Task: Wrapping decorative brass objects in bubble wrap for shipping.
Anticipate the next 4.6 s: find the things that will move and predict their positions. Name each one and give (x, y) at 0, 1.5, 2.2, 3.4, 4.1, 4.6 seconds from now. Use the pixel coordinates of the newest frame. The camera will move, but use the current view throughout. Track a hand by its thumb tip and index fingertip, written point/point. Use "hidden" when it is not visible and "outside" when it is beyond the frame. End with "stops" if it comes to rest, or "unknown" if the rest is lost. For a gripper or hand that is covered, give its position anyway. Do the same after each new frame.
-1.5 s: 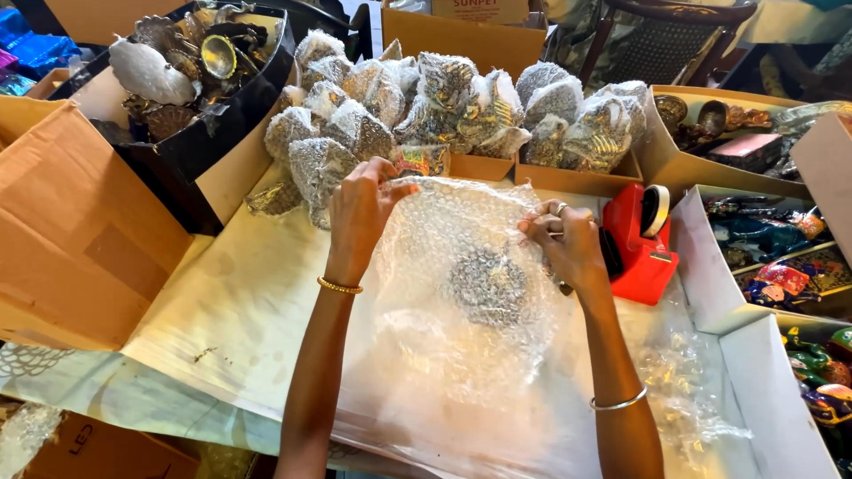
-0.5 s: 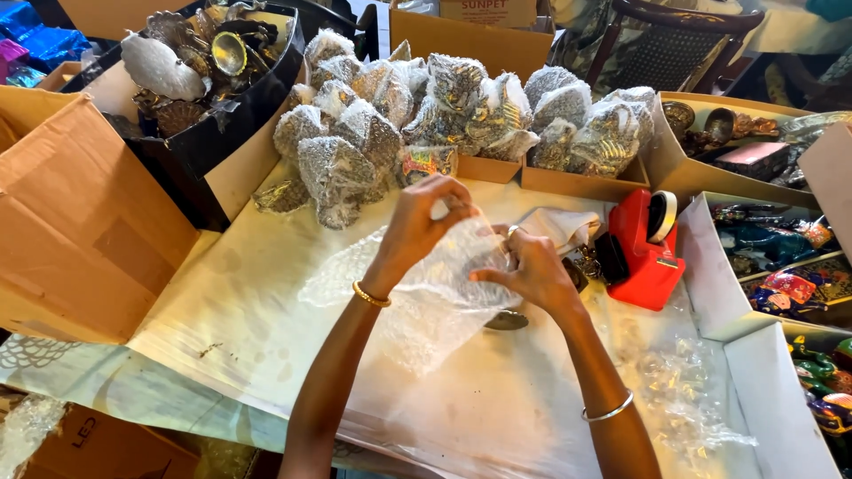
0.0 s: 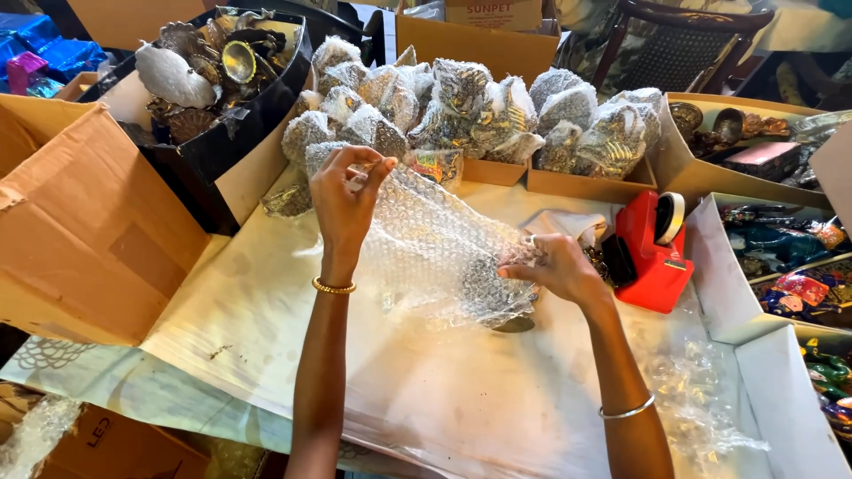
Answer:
clear bubble wrap sheet: (426, 242) (416, 265) (445, 247) (449, 258) (436, 283) (432, 275)
left hand: (392, 159)/(376, 159) (469, 206)/(464, 205) (433, 186)/(432, 183) (453, 187)/(434, 149) (472, 199)/(462, 192) (428, 169)/(423, 166)
right hand: (504, 274)/(512, 265) (478, 281)/(507, 253) (513, 251)/(502, 251) (514, 236)/(521, 244) (494, 253)/(501, 246) (489, 272)/(497, 265)

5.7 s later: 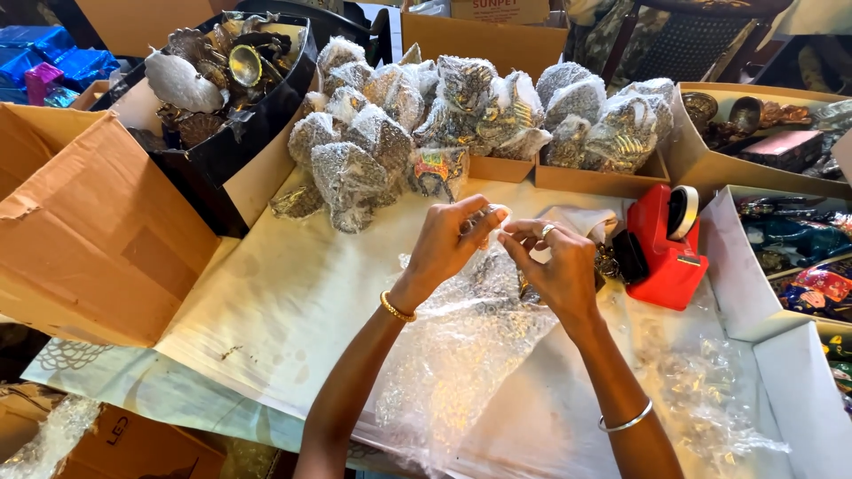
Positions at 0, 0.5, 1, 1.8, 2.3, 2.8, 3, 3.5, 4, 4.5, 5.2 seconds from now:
clear bubble wrap sheet: (459, 339) (447, 317) (446, 323) (445, 320) (476, 331) (457, 352) (460, 374) (457, 378) (434, 335) (421, 324) (395, 326)
left hand: (503, 215)/(493, 222) (488, 206)/(483, 209) (499, 218)/(497, 215) (508, 233)/(515, 230) (509, 233)/(516, 232) (520, 302)/(534, 304) (518, 340)/(530, 349) (505, 281)/(514, 259) (503, 252)/(513, 223) (521, 256)/(527, 228) (510, 232)/(504, 212)
right hand: (504, 237)/(512, 226) (529, 227)/(528, 228) (526, 224)/(524, 223) (540, 216)/(535, 224) (560, 208)/(555, 220) (557, 216)/(552, 226) (571, 214)/(563, 221) (686, 220)/(666, 224) (715, 444)/(719, 430) (754, 436)/(757, 425) (510, 255)/(483, 226)

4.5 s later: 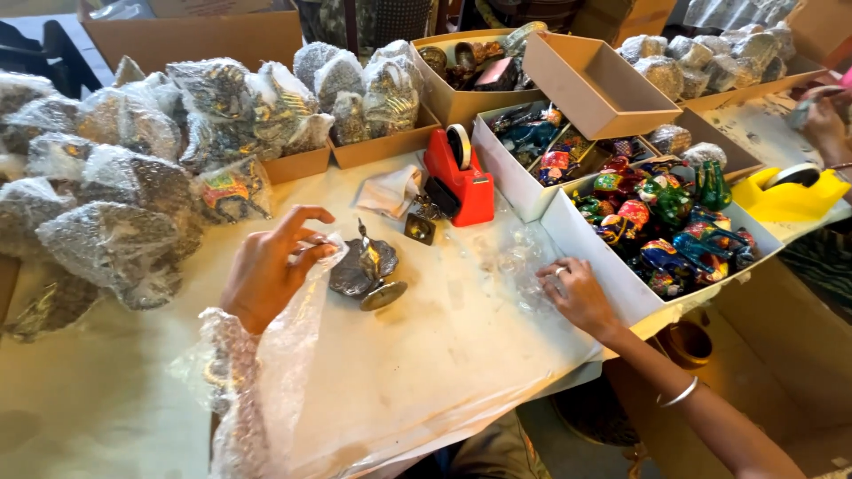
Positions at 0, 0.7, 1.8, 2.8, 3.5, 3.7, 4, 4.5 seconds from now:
clear bubble wrap sheet: (273, 366) (245, 386) (262, 297) (261, 221) (268, 172) (287, 208) (335, 237) (348, 307)
left hand: (335, 247)/(327, 219) (313, 230)/(298, 215) (137, 216)/(149, 200) (377, 394)/(335, 225) (227, 233)/(225, 229) (234, 239)/(215, 226) (287, 289)/(244, 274) (313, 304)/(308, 273)
right hand: (544, 283)/(542, 275) (324, 251)/(285, 237) (349, 228)/(346, 219) (383, 172)/(367, 153) (388, 181)/(389, 168) (387, 199)/(400, 191) (385, 196)/(403, 199) (427, 216)/(417, 206)

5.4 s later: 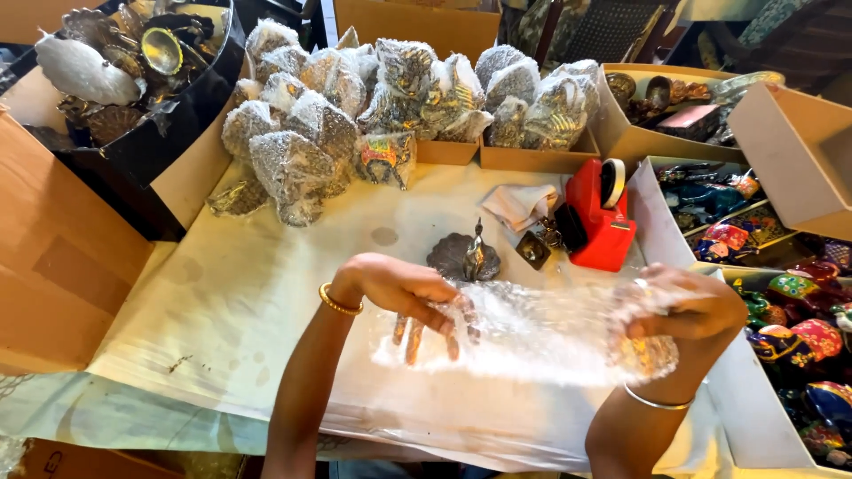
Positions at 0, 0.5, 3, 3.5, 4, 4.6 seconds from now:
clear bubble wrap sheet: (526, 330) (484, 291) (455, 261) (466, 258) stops
brass peacock pedestal dish: (465, 261) (465, 261) (465, 261) (465, 261) (465, 261) (486, 270)
left hand: (454, 320)/(479, 317) (433, 250)/(434, 233) unknown
right hand: (590, 281)/(593, 282) (537, 255)/(551, 253) (486, 203)/(502, 190) (496, 182)/(504, 177) (482, 223)/(527, 218) (480, 246)/(505, 253)

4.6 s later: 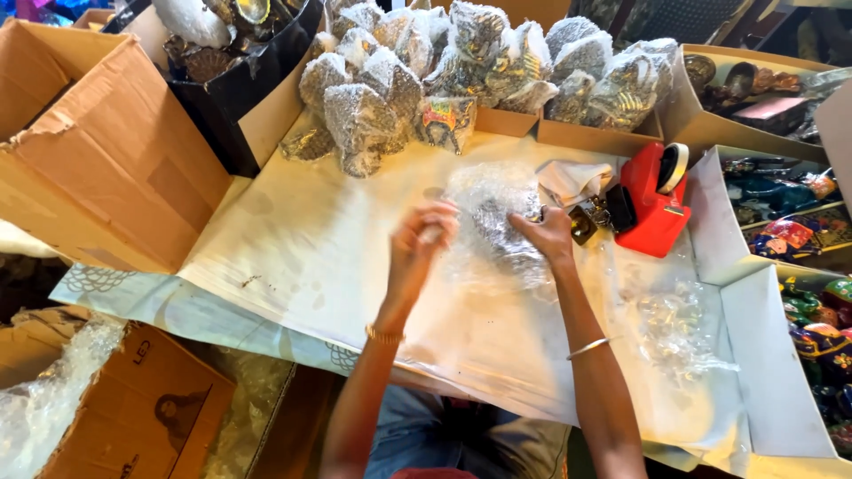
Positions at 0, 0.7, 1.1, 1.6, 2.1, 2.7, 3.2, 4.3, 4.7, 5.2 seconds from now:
clear bubble wrap sheet: (495, 220) (520, 211) (510, 198) (501, 191) (490, 204) (471, 220) (469, 211) (454, 208) stops
brass peacock pedestal dish: (506, 226) (505, 205) (500, 208) (490, 201) (483, 204) (501, 203) (493, 199) (495, 195) (500, 200) (493, 197)
left hand: (446, 223)/(446, 213) (486, 233)/(496, 212) (483, 231)/(484, 216) (476, 230)/(477, 224) (474, 225)/(473, 221) (449, 218)/(448, 219) (431, 213)/(399, 191) (484, 266)/(481, 260) (485, 266)/(480, 254) (500, 227)/(481, 221)
right hand: (510, 216)/(534, 227) (535, 209)/(544, 213) (551, 208)/(548, 210) (455, 243)/(467, 210) (472, 253)/(523, 194) (497, 239)/(511, 206) (478, 243)/(499, 220) (496, 231)/(509, 215) (503, 230)/(514, 207) (508, 232)/(536, 214)

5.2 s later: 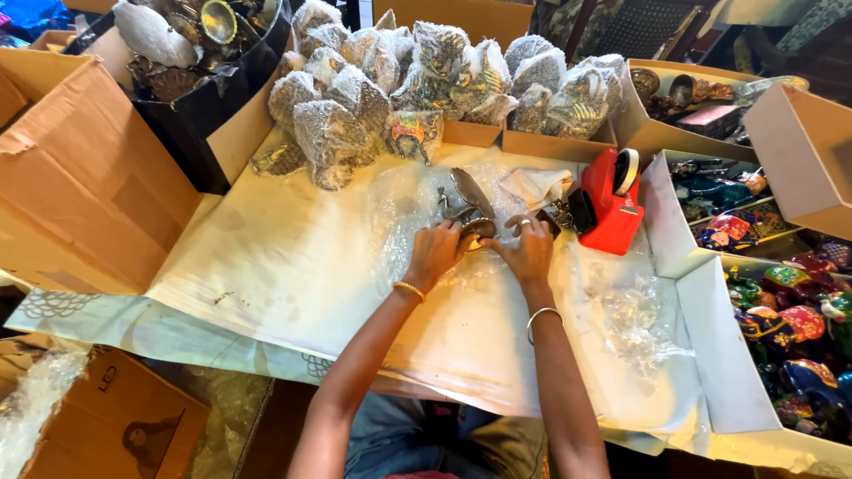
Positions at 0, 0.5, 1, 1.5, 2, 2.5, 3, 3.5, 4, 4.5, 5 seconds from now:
clear bubble wrap sheet: (433, 220) (433, 220) (433, 220) (433, 220) (435, 235) (439, 231) (476, 212) (485, 220) (482, 219) (481, 216) (481, 225)
brass peacock pedestal dish: (467, 209) (457, 211) (454, 211) (454, 209) (459, 215) (466, 216) (476, 218) (476, 227) (471, 221) (472, 221) (468, 230)
left hand: (475, 237)/(457, 233) (465, 233)/(452, 236) (457, 226)/(437, 232) (410, 196)/(391, 190) (407, 222)/(367, 195) (377, 243)/(403, 220) (470, 191)/(471, 184) (482, 196)/(478, 185) (454, 172)/(449, 164) (469, 169)/(470, 155) (467, 179)/(457, 171)
right hand: (483, 243)/(508, 224) (493, 240)/(527, 221) (505, 225)/(515, 227) (493, 201)/(499, 187) (457, 217)/(474, 194) (479, 214)/(477, 192) (475, 208)/(479, 190) (467, 220)/(490, 191) (475, 212)/(483, 206) (471, 219)/(496, 185) (475, 222)/(476, 202)

